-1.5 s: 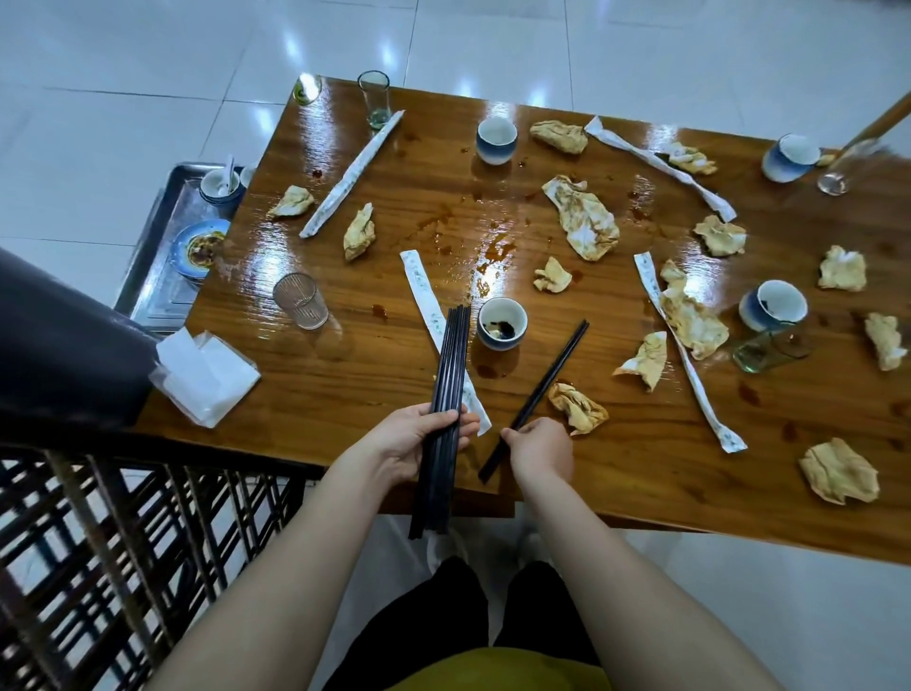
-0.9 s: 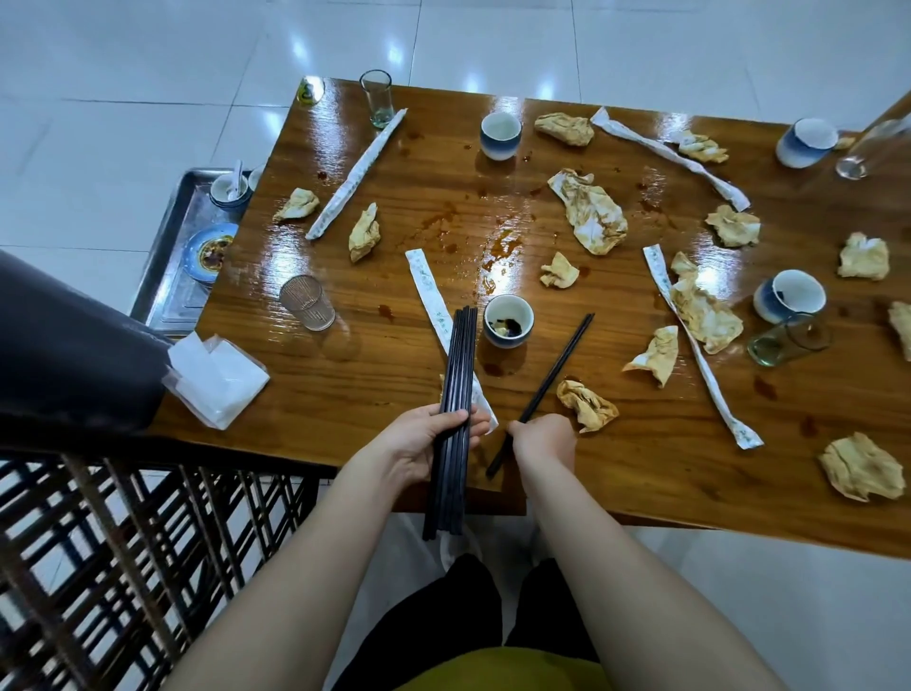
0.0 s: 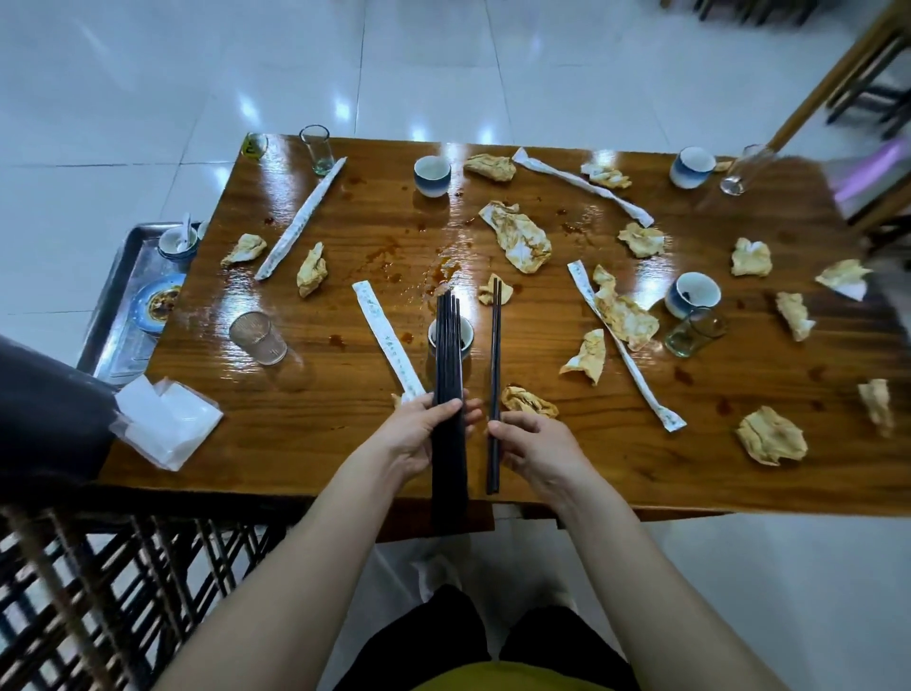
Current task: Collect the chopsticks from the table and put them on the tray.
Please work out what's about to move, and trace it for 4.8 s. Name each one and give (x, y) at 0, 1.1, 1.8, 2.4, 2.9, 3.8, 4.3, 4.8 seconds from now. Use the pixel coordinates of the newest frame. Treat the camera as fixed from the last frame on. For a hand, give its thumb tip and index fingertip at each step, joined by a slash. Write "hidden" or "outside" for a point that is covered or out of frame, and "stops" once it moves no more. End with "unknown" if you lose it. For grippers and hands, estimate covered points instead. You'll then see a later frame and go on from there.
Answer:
bundle of black chopsticks: (448, 410) (901, 547) outside outside outside outside outside outside
left hand: (460, 405)/(468, 395) (891, 522)/(906, 529) outside outside outside outside outside outside
right hand: (488, 427)/(488, 415) outside/(907, 601) outside outside outside outside outside outside

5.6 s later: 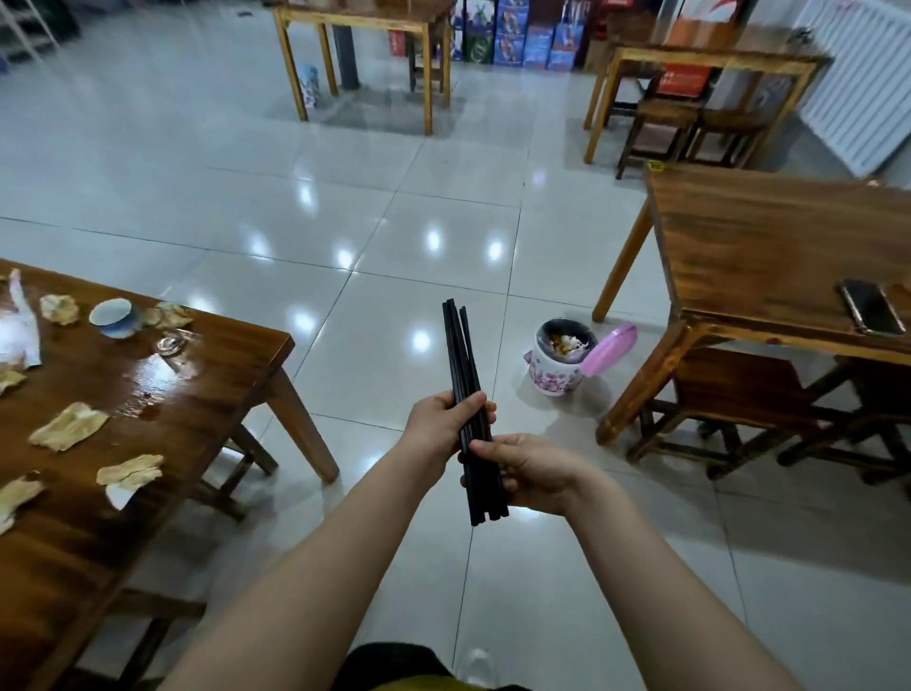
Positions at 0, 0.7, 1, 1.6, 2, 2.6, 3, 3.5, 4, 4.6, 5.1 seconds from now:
bundle of black chopsticks: (474, 410) (450, 288) (417, 231) (379, 188) (365, 165) (291, 150) (238, 144) (196, 135) (152, 112) (55, 117) outside
left hand: (481, 395)/(485, 402) (455, 284)/(459, 285) (421, 228)/(426, 229) (379, 184)/(384, 187) (361, 162)/(365, 164) (288, 150)/(291, 152) (237, 143)/(240, 146) (192, 135)/(198, 139) (148, 114)/(152, 116) (53, 117)/(57, 117) outside
right hand: (469, 448)/(464, 463) (450, 319)/(447, 327) (420, 256)/(417, 261) (391, 205)/(390, 210) (379, 173)/(382, 180) (306, 154)/(310, 159) (253, 147)/(257, 153) (211, 137)/(215, 143) (166, 109)/(173, 122) (72, 121)/(81, 125) (9, 124)/(13, 123)

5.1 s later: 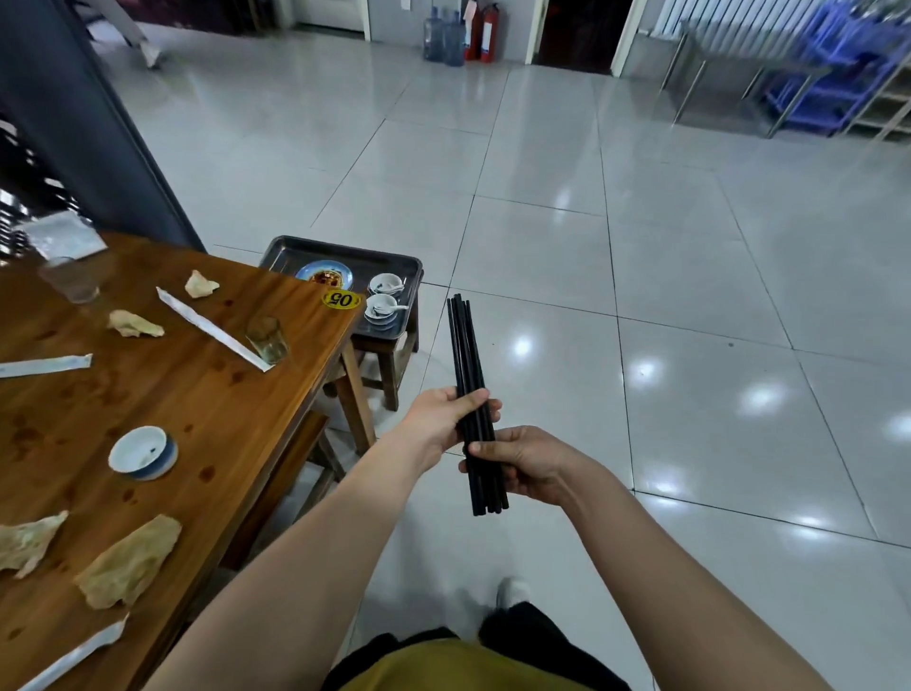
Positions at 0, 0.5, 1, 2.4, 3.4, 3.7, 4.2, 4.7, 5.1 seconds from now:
bundle of black chopsticks: (475, 405) (502, 322) (495, 267) (365, 203) (369, 241) (373, 259) (368, 279) stops
left hand: (485, 393)/(488, 396) (517, 299)/(521, 302) (511, 239)/(514, 243) (364, 171)/(369, 173) (365, 215)/(368, 216) (369, 237)/(372, 239) (365, 257)/(367, 258) (366, 262)/(369, 264) (370, 266)/(371, 272)
right hand: (465, 450)/(468, 456) (514, 338)/(515, 340) (515, 266)/(516, 271) (378, 180)/(380, 192) (382, 221)/(382, 225) (386, 241)/(387, 241) (384, 259)/(383, 260) (386, 267)/(388, 268) (386, 266)/(391, 267)

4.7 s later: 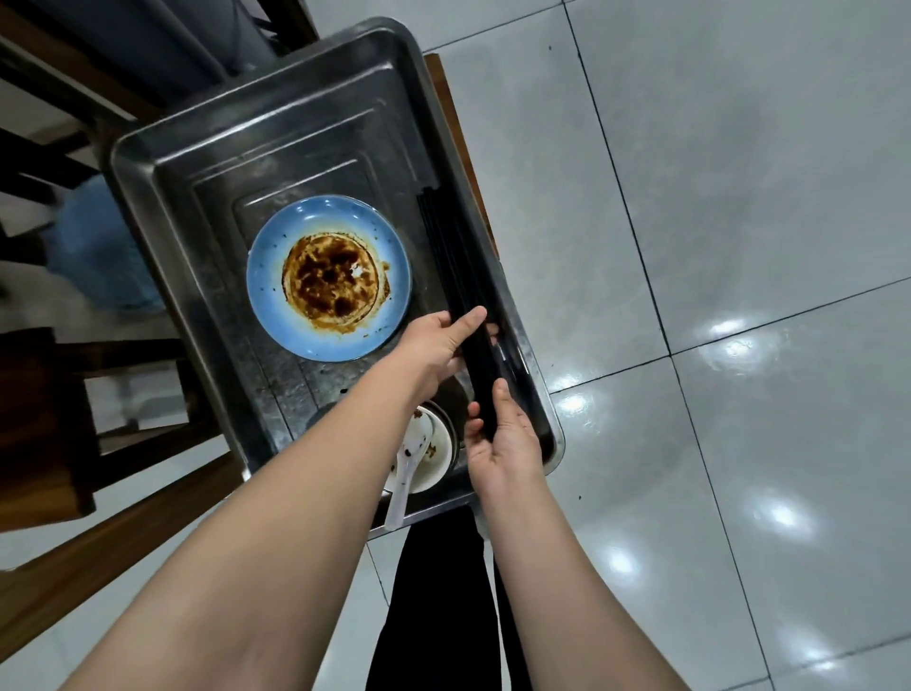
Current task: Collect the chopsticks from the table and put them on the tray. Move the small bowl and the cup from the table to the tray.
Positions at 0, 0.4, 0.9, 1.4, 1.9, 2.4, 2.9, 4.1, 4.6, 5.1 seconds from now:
bundle of black chopsticks: (463, 311) (466, 302) (466, 297) (470, 293) (474, 290) (482, 289) (482, 289) (482, 289) (482, 289) hidden
left hand: (481, 311)/(484, 318) (480, 326)/(477, 329) (482, 324)/(469, 321) (485, 325)/(475, 321) (484, 326)/(468, 343) (474, 334)/(465, 344) (475, 335)/(464, 346) (348, 418)/(320, 371) unknown
right hand: (488, 381)/(488, 388) (497, 373)/(498, 390) (503, 369)/(506, 396) (497, 389)/(508, 395) (496, 388)/(488, 405) (492, 390)/(487, 409) (486, 393)/(482, 407) (453, 352)/(499, 296) unknown

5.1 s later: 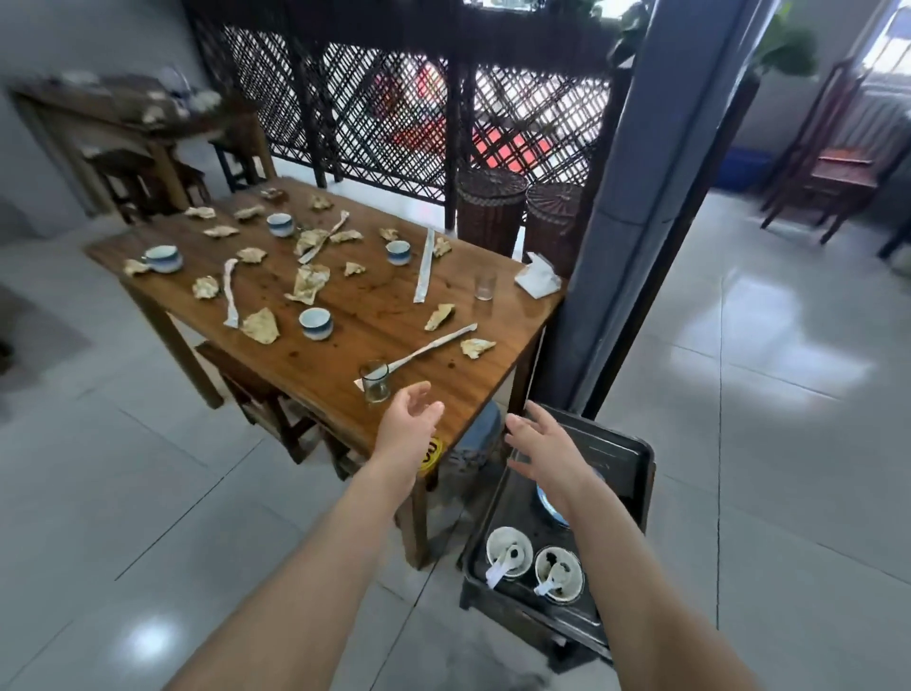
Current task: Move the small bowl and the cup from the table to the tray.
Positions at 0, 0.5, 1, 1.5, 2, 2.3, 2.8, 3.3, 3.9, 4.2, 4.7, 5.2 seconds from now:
small blue and white cup: (316, 323) (316, 323) (316, 323) (316, 323) (316, 323) (316, 323) (316, 323) (316, 323) (322, 324) (323, 324) (337, 295) (364, 266)
left hand: (435, 400)/(431, 383) (254, 414)/(243, 396) (87, 430)/(84, 420) (110, 362)/(108, 359) (192, 287)/(191, 285) (232, 274)/(234, 275) (265, 252)/(269, 252) (284, 275)/(288, 275) (299, 286)/(303, 286) (303, 285)/(306, 283) (322, 275)/(326, 276) (360, 247)/(361, 252)
right hand: (505, 414)/(523, 399) (337, 410)/(370, 390) (193, 399)/(232, 376) (191, 343)/(228, 332) (252, 285)/(285, 286) (274, 286)/(313, 291) (290, 276)/(329, 286) (297, 301)/(338, 313) (296, 323)/(344, 324) (300, 322)/(341, 322) (321, 289)/(353, 293) (352, 258)/(381, 264)

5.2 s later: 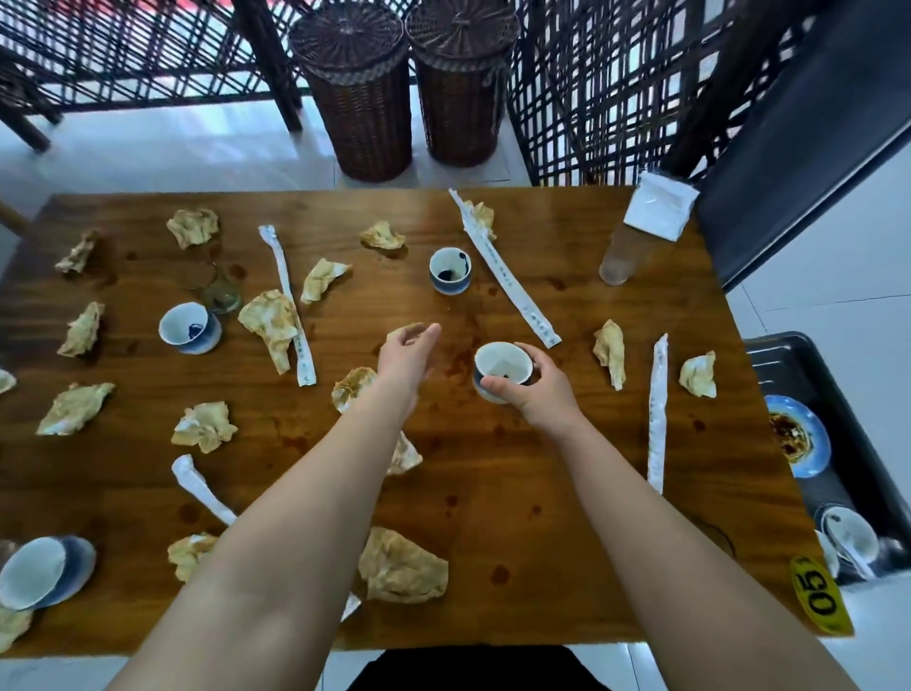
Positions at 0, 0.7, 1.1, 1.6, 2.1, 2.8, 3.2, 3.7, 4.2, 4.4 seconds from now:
small blue and white cup: (503, 370) (496, 311) (496, 314) (508, 317) (530, 326) (627, 406) (685, 476) (731, 569) outside outside
small blue and white cup: (450, 271) (450, 270) (453, 271) (450, 278) (457, 295) (508, 372) (555, 442) (564, 506) (694, 606) (798, 672)
left hand: (437, 326)/(428, 327) (462, 271)/(424, 256) (472, 279)/(434, 251) (470, 281)/(440, 264) (476, 299)/(455, 275) (542, 374)/(507, 341) (596, 455)/(556, 406) (606, 532)/(573, 469) (740, 653)/(714, 574) outside/(830, 642)
right hand: (481, 373)/(509, 343) (475, 306)/(507, 291) (476, 309)/(506, 294) (488, 312)/(521, 296) (509, 320)/(544, 304) (607, 403)/(632, 364) (665, 478)/(685, 429) (706, 573)/(734, 514) outside outside

